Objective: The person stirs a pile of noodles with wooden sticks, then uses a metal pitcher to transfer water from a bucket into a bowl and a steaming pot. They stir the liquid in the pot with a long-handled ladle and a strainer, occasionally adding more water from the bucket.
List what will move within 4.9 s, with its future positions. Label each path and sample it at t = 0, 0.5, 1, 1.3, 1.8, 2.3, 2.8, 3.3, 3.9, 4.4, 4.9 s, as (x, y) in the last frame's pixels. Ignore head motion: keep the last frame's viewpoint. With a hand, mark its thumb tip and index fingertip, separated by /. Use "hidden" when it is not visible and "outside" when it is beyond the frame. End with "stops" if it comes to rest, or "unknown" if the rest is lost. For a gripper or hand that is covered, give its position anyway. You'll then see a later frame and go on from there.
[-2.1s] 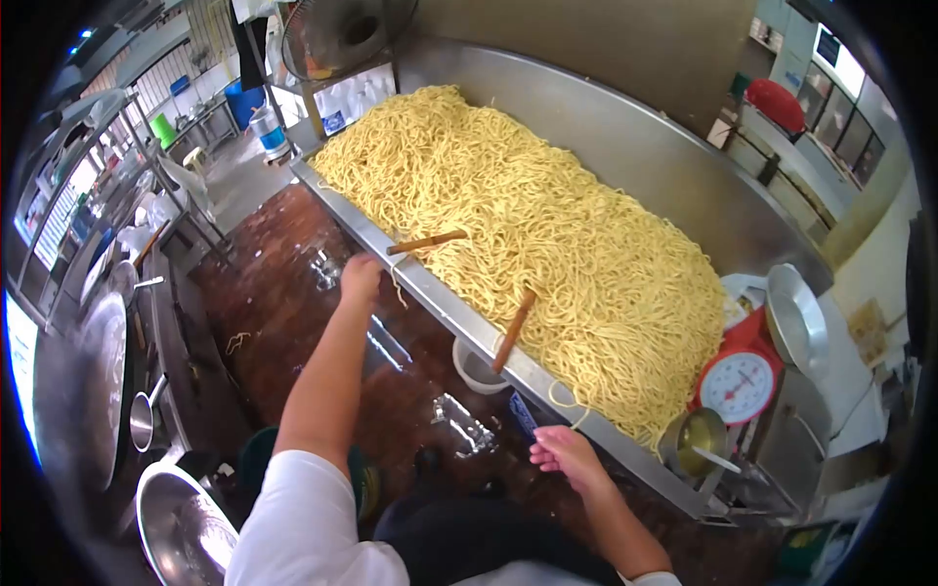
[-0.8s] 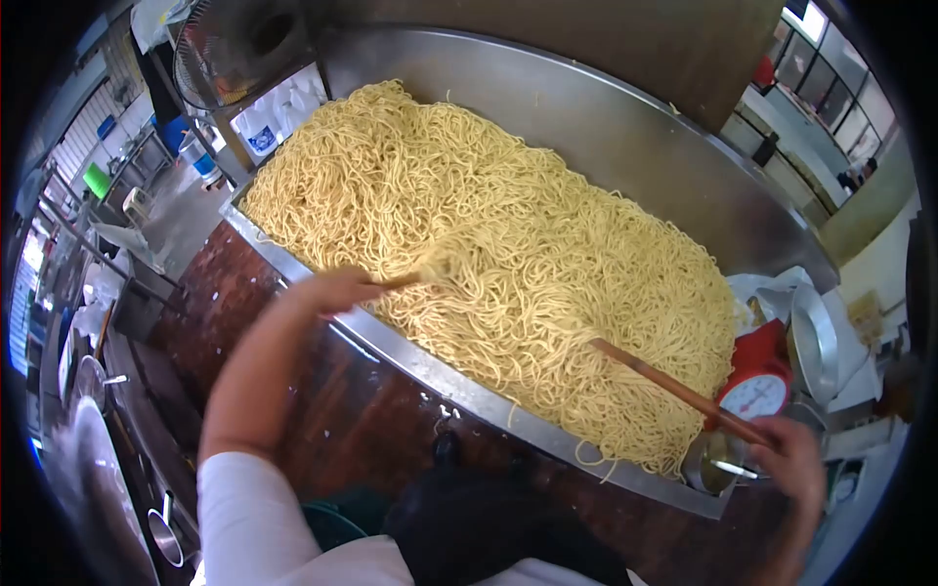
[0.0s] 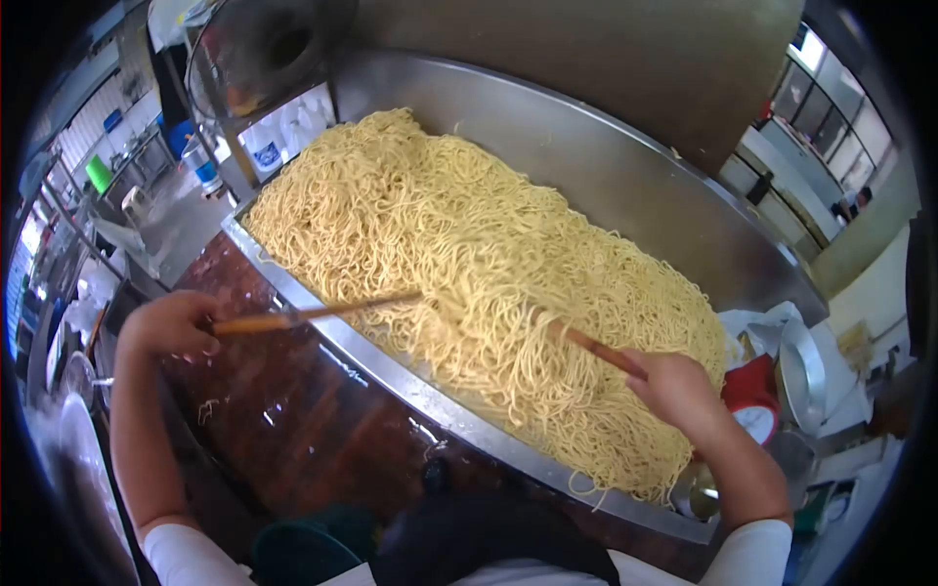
wooden stick: (315, 312) (435, 223) (356, 186) (420, 259) (348, 230) (415, 229) (488, 241) (559, 268) (506, 357) (468, 381) (514, 457)
wooden stick: (601, 350) (701, 399) (625, 289) (668, 370) (646, 364) (574, 296) (748, 416) (694, 337) (696, 379) (712, 461) (651, 435)
left hand: (215, 346)/(218, 333) (497, 229)/(492, 224) (355, 194)/(343, 197) (491, 241)/(484, 237) (357, 227)/(351, 227) (418, 230)/(456, 215) (485, 245)/(463, 241) (563, 280)/(548, 281) (566, 369)/(555, 364) (407, 377)/(388, 373) (509, 470)/(494, 448)
right hand: (628, 376)/(625, 356) (760, 460)/(766, 441) (646, 310)/(647, 298) (716, 405)/(718, 392) (674, 395)/(676, 377) (584, 297)/(581, 293) (792, 490)/(798, 469) (694, 340)/(695, 339) (705, 402)/(709, 397) (738, 504)/(740, 490) (654, 451)/(671, 427)

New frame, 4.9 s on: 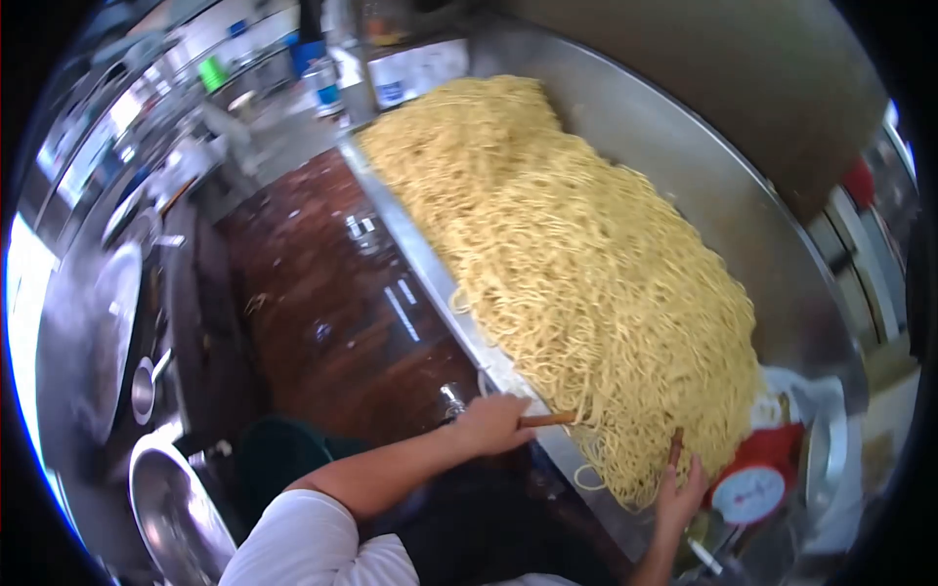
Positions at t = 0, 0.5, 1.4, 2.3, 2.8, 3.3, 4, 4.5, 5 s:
wooden stick: (539, 420) (508, 423) stops
wooden stick: (674, 451) hidden hidden hidden (638, 495) stops
metal pitcher with handle: (144, 390) (144, 390) (144, 390) (216, 422) (268, 477) (254, 454) (97, 362) (82, 341) (157, 419)
left hand: (530, 428)/(525, 403) (373, 503)/(360, 490) (300, 523)/(305, 528) (341, 423)/(352, 430) (382, 333)/(397, 334) (374, 346)/(391, 349) (304, 386)/(314, 385) (265, 373)/(275, 379) (350, 379)/(358, 379)
right hand: (670, 470)/(694, 453) (458, 411)/(455, 377) (160, 379)/(155, 359) (216, 375)/(222, 378) (252, 437)/(255, 441) (257, 415)/(256, 413) (107, 335)/(110, 334) (84, 319)/(83, 322) (146, 370)/(157, 370)

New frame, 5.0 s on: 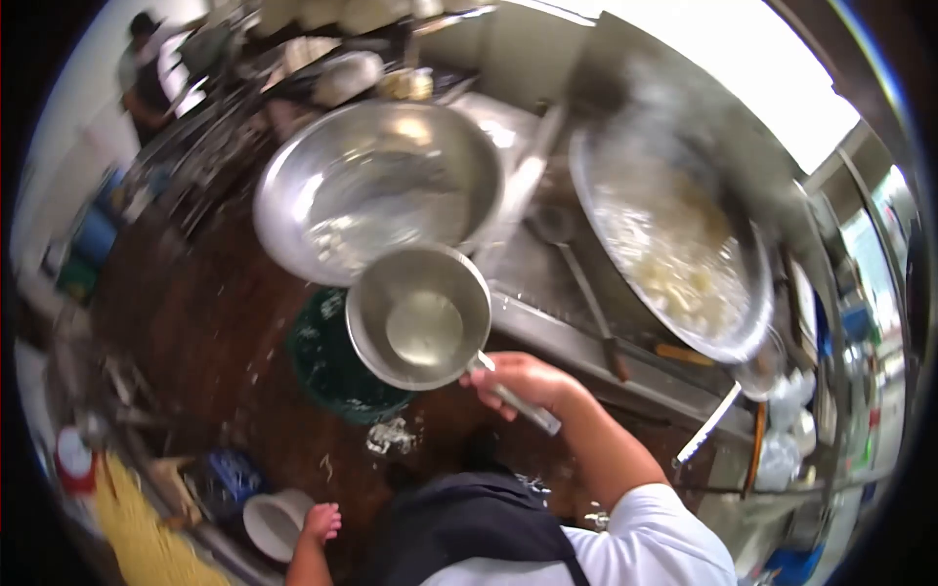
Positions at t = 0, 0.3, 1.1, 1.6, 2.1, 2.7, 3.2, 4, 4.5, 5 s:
metal pitcher with handle: (419, 316) (374, 345) (376, 361) (588, 256) (683, 197) (513, 227) (363, 323) (355, 352) (456, 316) (669, 220)
left hand: (336, 503)/(335, 504) (348, 550)/(351, 552) (364, 555)/(366, 556) (382, 483)/(381, 482) (383, 488)/(382, 489) (374, 509)/(372, 511) (371, 573)/(378, 574) (380, 571)/(384, 572) (370, 514)/(367, 515) (391, 479)/(385, 480)
right hand: (474, 369)/(470, 382) (399, 385)/(409, 376) (411, 411)/(418, 407) (593, 347)/(593, 342) (685, 245)/(685, 249) (573, 290)/(550, 307) (391, 357)/(397, 349) (387, 389)/(394, 386) (500, 383)/(502, 378) (652, 277)/(657, 283)

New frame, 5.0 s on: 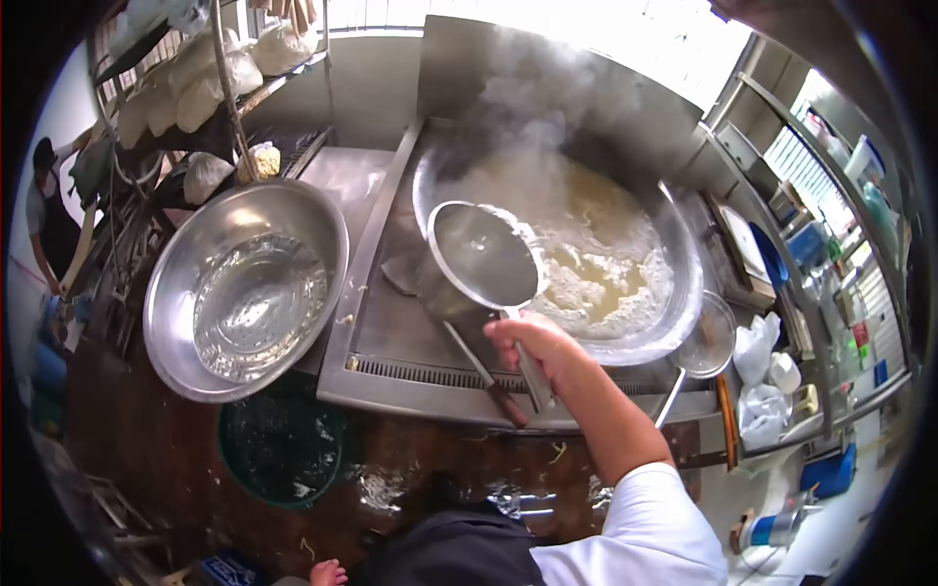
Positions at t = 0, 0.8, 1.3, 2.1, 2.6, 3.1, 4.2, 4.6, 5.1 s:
metal pitcher with handle: (476, 261) (342, 261) (276, 438) (284, 455) (303, 421) (493, 261) (248, 470) (275, 424) (278, 460)
left hand: (336, 559)/(336, 559) (337, 581)/(338, 582) outside outside outside (340, 560)/(340, 559) outside outside outside
right hand: (490, 327)/(500, 331) (421, 325)/(400, 352) (299, 462)/(308, 454) (316, 483)/(321, 477) (363, 474)/(371, 463) (506, 327)/(512, 331) (272, 488)/(295, 496) (300, 437)/(303, 424) (301, 465)/(308, 471)

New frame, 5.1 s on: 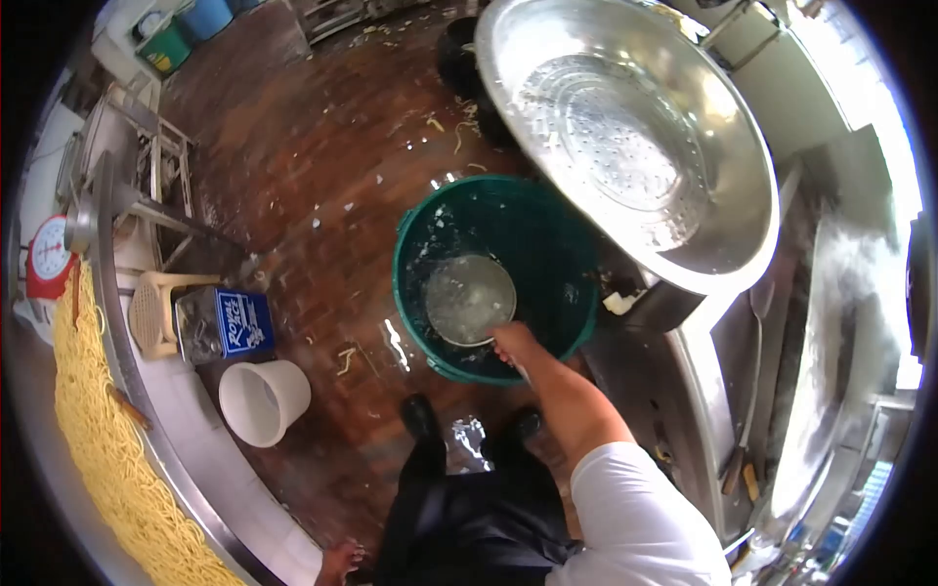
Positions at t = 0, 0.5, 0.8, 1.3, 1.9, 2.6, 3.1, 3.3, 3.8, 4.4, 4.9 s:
metal pitcher with handle: (469, 300) (606, 377) (803, 401) (856, 383) (904, 358) (506, 278) (455, 307) (470, 309) (651, 388) (853, 398) (876, 389)
left hand: (350, 539)/(354, 539) (370, 498)/(366, 494) (437, 487)/(428, 480) (451, 478)/(434, 471) (420, 483)/(407, 475) (352, 536)/(355, 536) (353, 549)/(364, 550) (356, 552)/(359, 553) (380, 498)/(378, 493) (488, 508)/(467, 492) (444, 482)/(433, 476)
right hand: (493, 330)/(496, 343) (623, 429)/(620, 446) (787, 454)/(772, 473) (843, 409)/(836, 421) (879, 398)/(877, 403) (521, 321)/(530, 318) (492, 321)/(498, 326) (491, 337)/(497, 350) (668, 438)/(663, 457) (835, 430)/(824, 446) (858, 411)/(861, 421)

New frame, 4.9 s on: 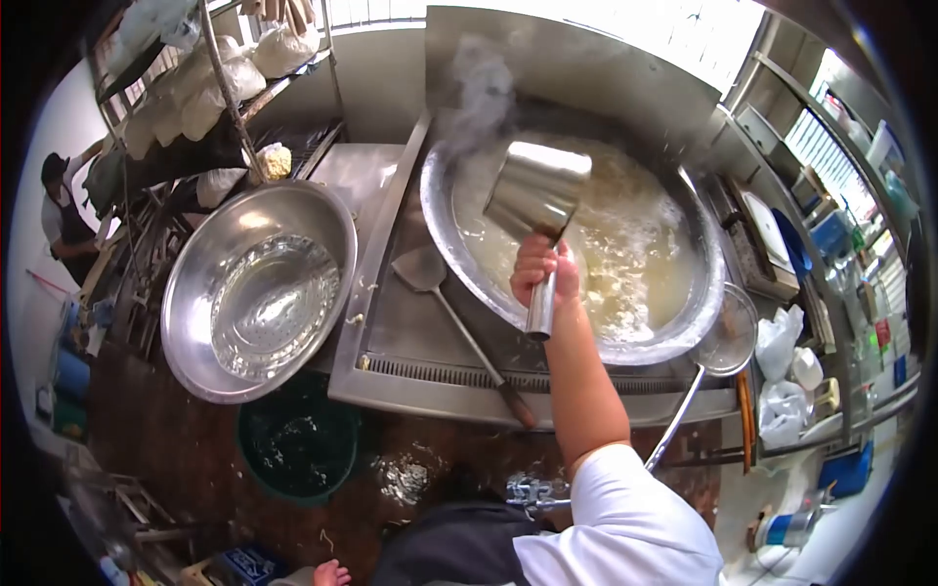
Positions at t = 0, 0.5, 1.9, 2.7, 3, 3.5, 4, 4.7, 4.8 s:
metal pitcher with handle: (536, 192) (244, 389) (293, 450) (483, 242) (401, 193) (146, 443) (138, 470) (210, 446) (228, 453)
left hand: (332, 558)/(337, 559) (343, 574)/(345, 574) outside (327, 573)/(330, 574) outside outside (187, 531)/(195, 528) (139, 415)/(143, 417) (142, 408)/(146, 410)
right hand: (556, 229)/(550, 239) (290, 422)/(311, 441) (336, 488)/(342, 482) (524, 282)/(529, 287) (431, 237)/(447, 249) (177, 458)/(183, 471) (156, 487)/(160, 489) (205, 471)/(206, 475) (217, 474)/(219, 479)

